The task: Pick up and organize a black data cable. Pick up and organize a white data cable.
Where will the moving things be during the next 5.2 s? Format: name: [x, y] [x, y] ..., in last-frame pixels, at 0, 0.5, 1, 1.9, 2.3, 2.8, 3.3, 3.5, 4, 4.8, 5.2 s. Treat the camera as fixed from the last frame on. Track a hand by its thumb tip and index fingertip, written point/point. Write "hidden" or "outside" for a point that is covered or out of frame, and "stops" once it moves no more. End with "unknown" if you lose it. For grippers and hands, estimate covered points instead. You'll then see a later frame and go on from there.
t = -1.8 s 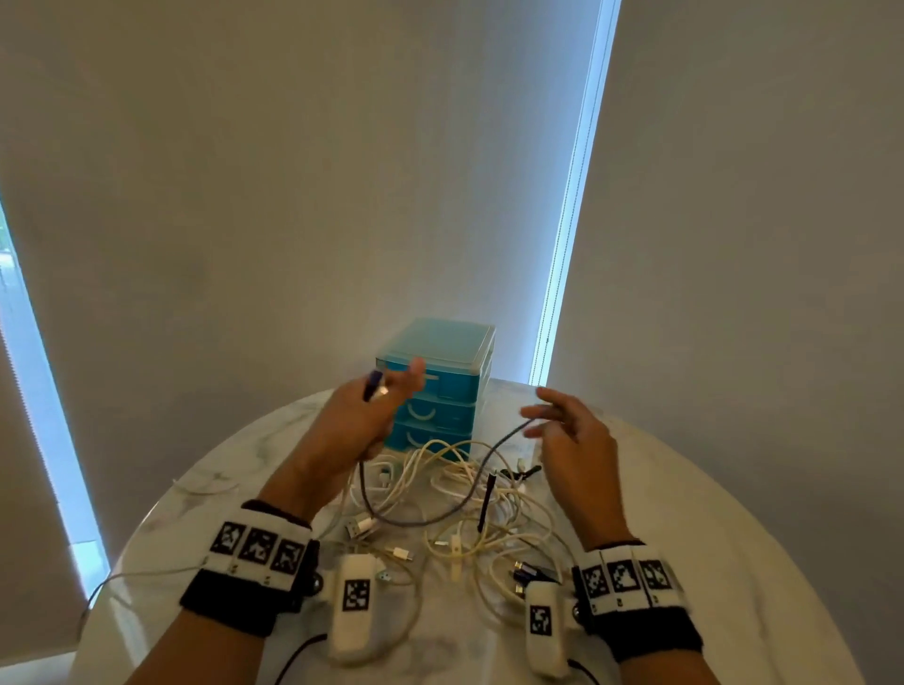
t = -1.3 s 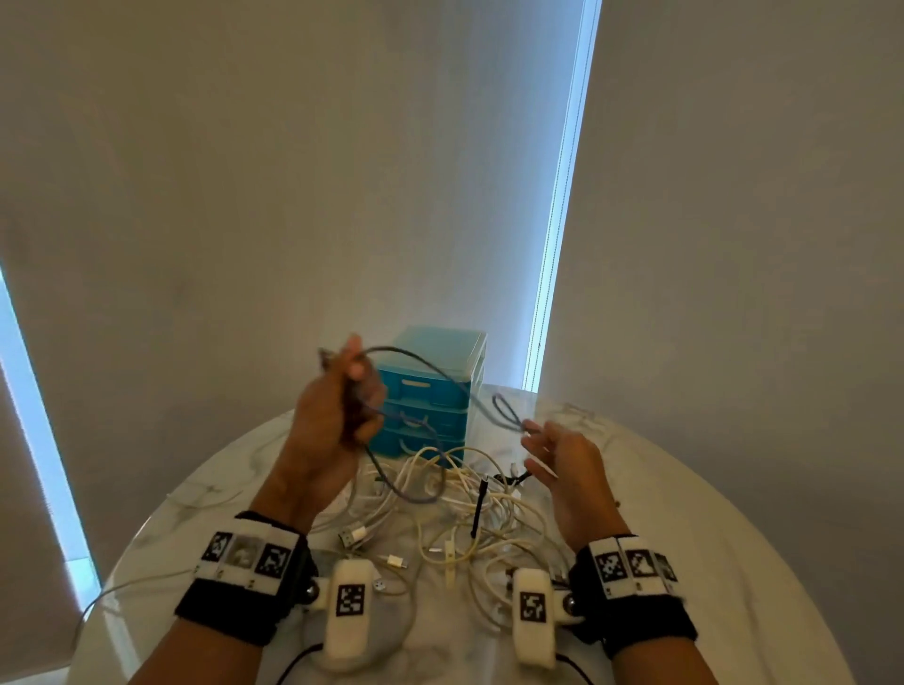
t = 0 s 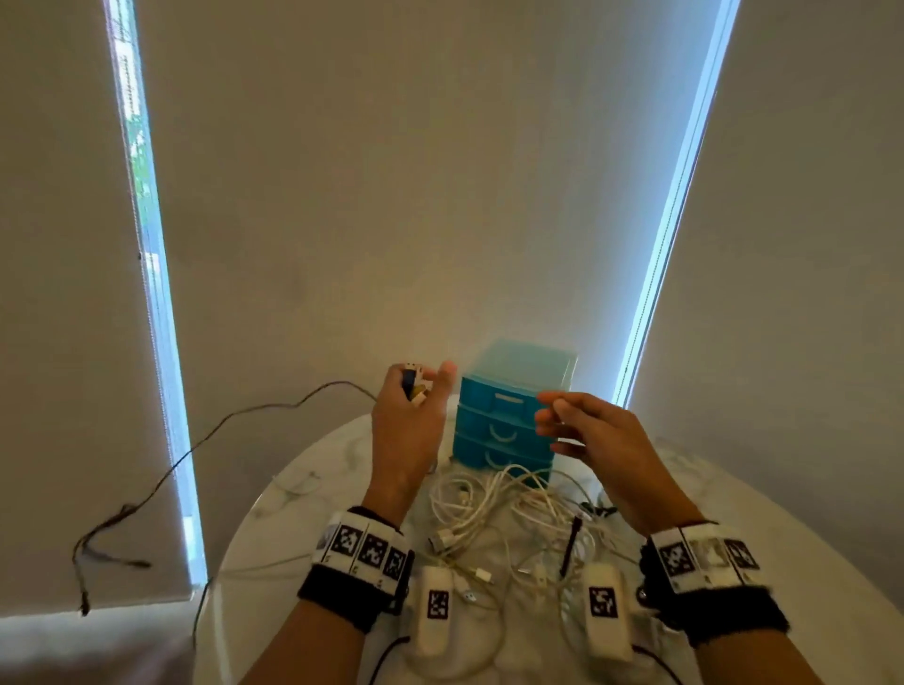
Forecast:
bunch of black and white cables: [411, 384] [516, 441] [523, 467] [526, 471] [559, 446] [527, 398] [456, 399] [518, 431] [537, 447] [563, 434] [395, 398]
left hand: [445, 361]/[436, 378] [483, 375]/[546, 430] [498, 391]/[552, 421] [504, 393]/[540, 379] [524, 427]/[517, 478] [501, 391]/[481, 439] [357, 346]/[365, 323] [535, 382]/[539, 407] [542, 387]/[514, 437] [548, 383]/[553, 436] [379, 364]/[407, 404]
right hand: [565, 404]/[543, 399] [553, 456]/[553, 430] [553, 459]/[555, 441] [546, 458]/[555, 450] [606, 436]/[618, 438] [571, 387]/[571, 412] [558, 393]/[534, 412] [536, 425]/[523, 433] [548, 412]/[550, 422] [547, 436]/[548, 420] [500, 441]/[500, 438]

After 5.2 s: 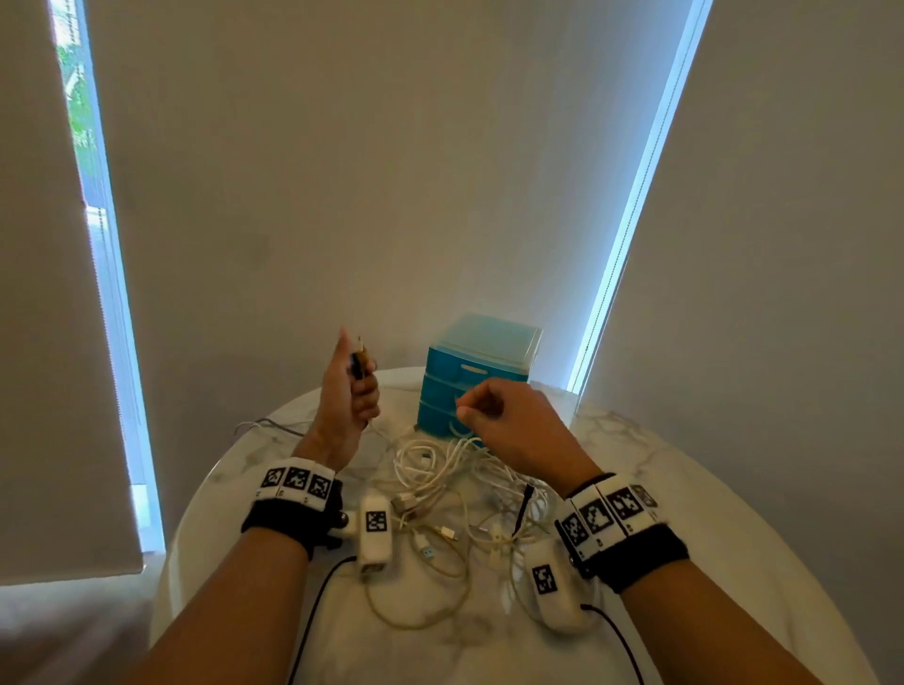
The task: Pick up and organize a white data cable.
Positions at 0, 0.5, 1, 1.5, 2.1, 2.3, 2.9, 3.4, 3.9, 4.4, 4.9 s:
bunch of black and white cables: [359, 364] [329, 376] [354, 374] [436, 371] [485, 430] [479, 423] [467, 413] [470, 432] [481, 423] [472, 421] [486, 420]
white USB data cable: hidden hidden [421, 395] [519, 404] [558, 388] [563, 388] [551, 435] [601, 410] [572, 398] [547, 397] [610, 363]
tangled pile of white cables: [463, 501] [463, 501] [440, 475] [490, 480] [518, 508] [513, 509] [497, 503] [514, 508] [513, 507] [508, 500] [522, 504]
left hand: [343, 330]/[371, 371] [314, 347]/[337, 381] [361, 347]/[370, 389] [471, 364]/[464, 379] [521, 450]/[522, 441] [515, 438]/[513, 435] [490, 427]/[489, 412] [497, 445]/[510, 424] [510, 429]/[509, 422] [501, 416]/[492, 422] [523, 421]/[521, 399]
right hand: [461, 407]/[461, 405] [395, 442]/[395, 436] [443, 372]/[446, 367] [585, 423]/[571, 416] [622, 414]/[603, 394] [540, 426]/[574, 385] [583, 425]/[567, 440] [685, 404]/[644, 401] [622, 398]/[606, 418] [582, 397]/[553, 420] [681, 383]/[635, 384]

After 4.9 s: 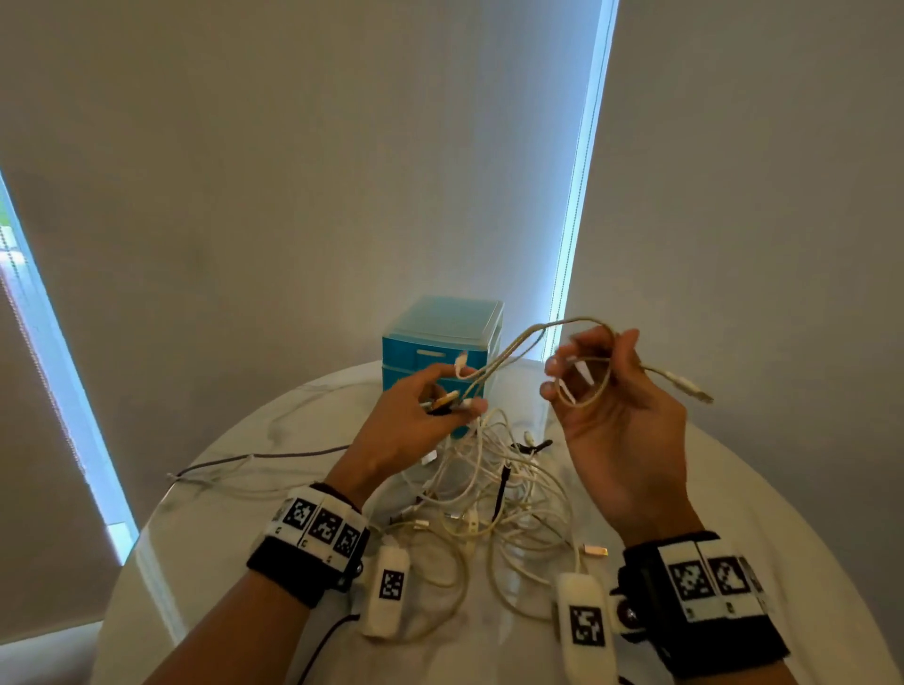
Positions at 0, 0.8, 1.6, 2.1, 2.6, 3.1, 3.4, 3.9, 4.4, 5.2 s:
bunch of black and white cables: [442, 404] [432, 411] [409, 412] [431, 404] [418, 417] [406, 389] [419, 393] [422, 436] [381, 382] [465, 424]
white USB data cable: [558, 325] [521, 384] [629, 333] [542, 335] [470, 424] [461, 421] [468, 407] [656, 299] [633, 312] [597, 326]
tangled pile of white cables: [480, 487] [473, 484] [483, 473] [478, 480] [461, 485] [458, 482] [468, 479] [494, 472] [497, 474] [515, 489]
left hand: [480, 400]/[476, 377] [480, 421]/[471, 425] [434, 410]/[419, 423] [479, 408]/[476, 407] [442, 411]/[434, 403] [430, 371]/[435, 369] [453, 375]/[465, 363] [456, 448]/[463, 434] [379, 395]/[398, 360] [518, 421]/[517, 417]
right hand: [630, 335]/[579, 343] [489, 397]/[489, 396] [652, 336]/[639, 339] [533, 363]/[518, 362] [487, 415]/[472, 414] [475, 426]/[477, 462] [477, 401]/[481, 387] [633, 315]/[628, 295] [599, 336]/[584, 321] [582, 319]/[552, 331]

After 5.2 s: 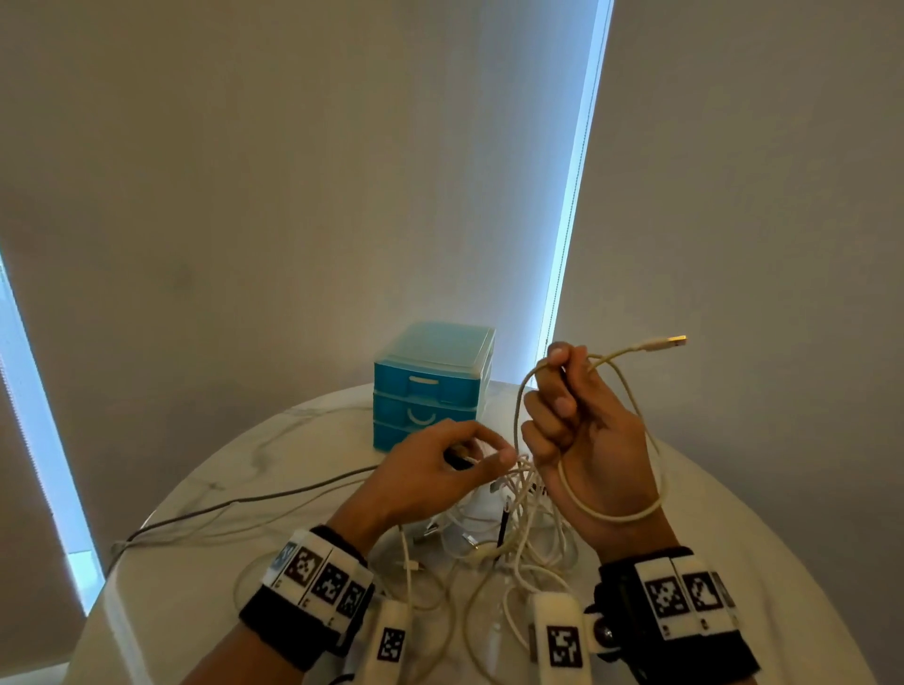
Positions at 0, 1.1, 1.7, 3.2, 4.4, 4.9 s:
bunch of black and white cables: [459, 455] [430, 420] [427, 449] [420, 404] [430, 437] [427, 445]
white USB data cable: [593, 362] [472, 435] [567, 378] [488, 362] [533, 375] [591, 348]
tangled pile of white cables: [508, 523] [494, 522] [512, 497] [474, 492] [489, 490] [495, 475]
left hand: [513, 454]/[510, 448] [464, 386]/[476, 376] [482, 466]/[474, 447] [447, 381]/[449, 384] [465, 420]/[465, 410] [459, 456]/[453, 452]
right hand: [577, 354]/[549, 366] [501, 422]/[493, 423] [600, 372]/[576, 366] [512, 416]/[480, 427] [517, 403]/[508, 409] [559, 369]/[546, 369]

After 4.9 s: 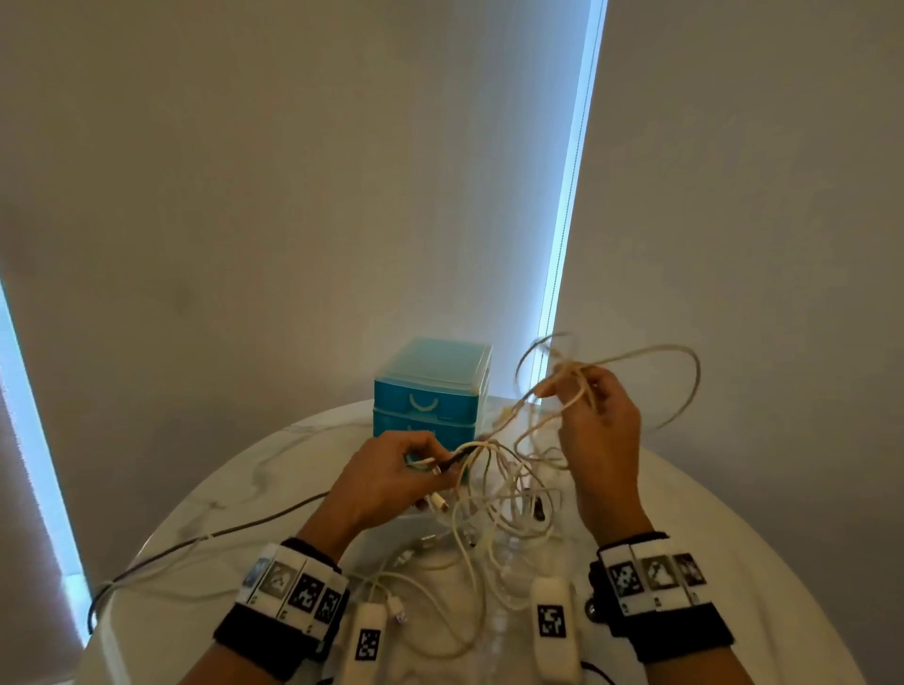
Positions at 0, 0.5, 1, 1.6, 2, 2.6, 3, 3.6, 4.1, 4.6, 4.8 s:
bunch of black and white cables: [428, 463] [374, 419] [346, 350] [359, 401] [425, 423] [421, 439] [399, 393] [392, 359] [475, 430] [473, 419] [491, 433]
white USB data cable: [586, 367] [610, 370] [573, 318] [471, 382] [480, 387] [497, 396] [476, 418] [480, 445] [465, 461] [468, 457] [486, 458]
tangled pile of white cables: [497, 494] [474, 544] stops
left hand: [459, 474]/[453, 470] [412, 403]/[410, 404] [351, 293]/[354, 283] [410, 387]/[400, 376] [479, 400]/[475, 428] [454, 405]/[473, 423] [407, 343]/[413, 353] [412, 337]/[407, 342] [493, 415]/[499, 408] [487, 406]/[507, 408] [506, 433]/[519, 429]
right hand: [556, 387]/[544, 388] [590, 360]/[574, 364] [499, 303]/[487, 303] [482, 348]/[480, 344] [486, 369]/[487, 362] [536, 365]/[528, 372] [527, 398]/[514, 415] [489, 428]/[463, 454] [467, 454]/[455, 482] [538, 432]/[543, 422] [531, 434]/[524, 400]

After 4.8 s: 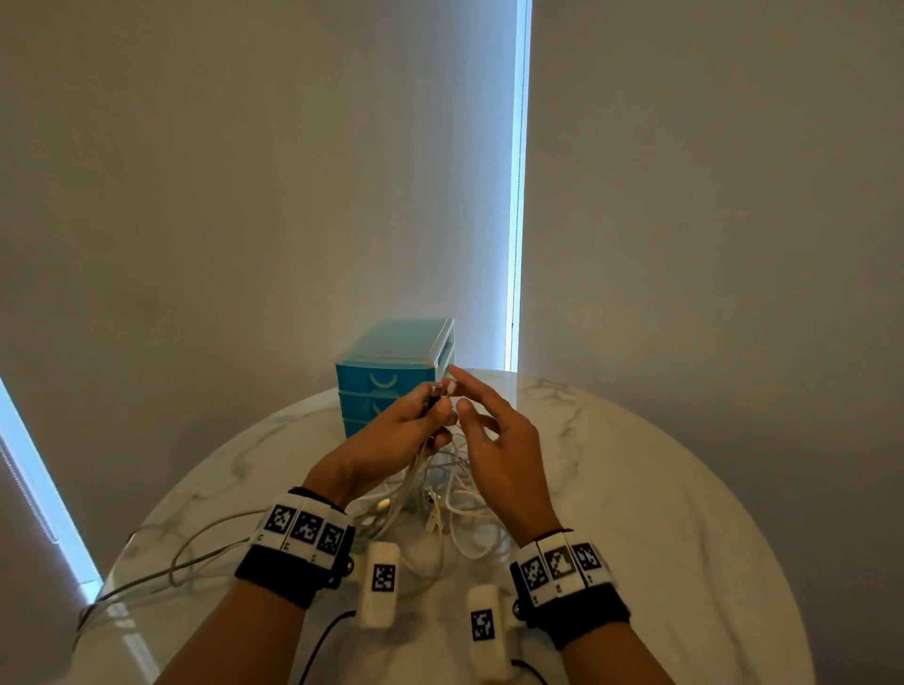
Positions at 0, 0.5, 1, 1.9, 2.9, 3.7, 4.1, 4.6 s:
bunch of black and white cables: [435, 400] [441, 416] [429, 422] [415, 478] [368, 405] [470, 426] [393, 395] [335, 384]
tangled pile of white cables: [445, 506] [445, 506] [445, 506] [445, 506] [445, 506] [445, 506] [445, 506] [340, 484]
left hand: [450, 399]/[465, 394] [462, 424]/[478, 392] [435, 363]/[442, 418] [500, 394]/[486, 410] [260, 364]/[252, 359] [454, 397]/[471, 443] [379, 389]/[394, 417] [315, 382]/[338, 405]
right hand: [469, 396]/[460, 366] [473, 398]/[462, 384] [449, 414]/[444, 382] [407, 433]/[393, 471] [402, 387]/[382, 431] [452, 402]/[454, 417] [402, 405]/[401, 440] [363, 546]/[375, 531]

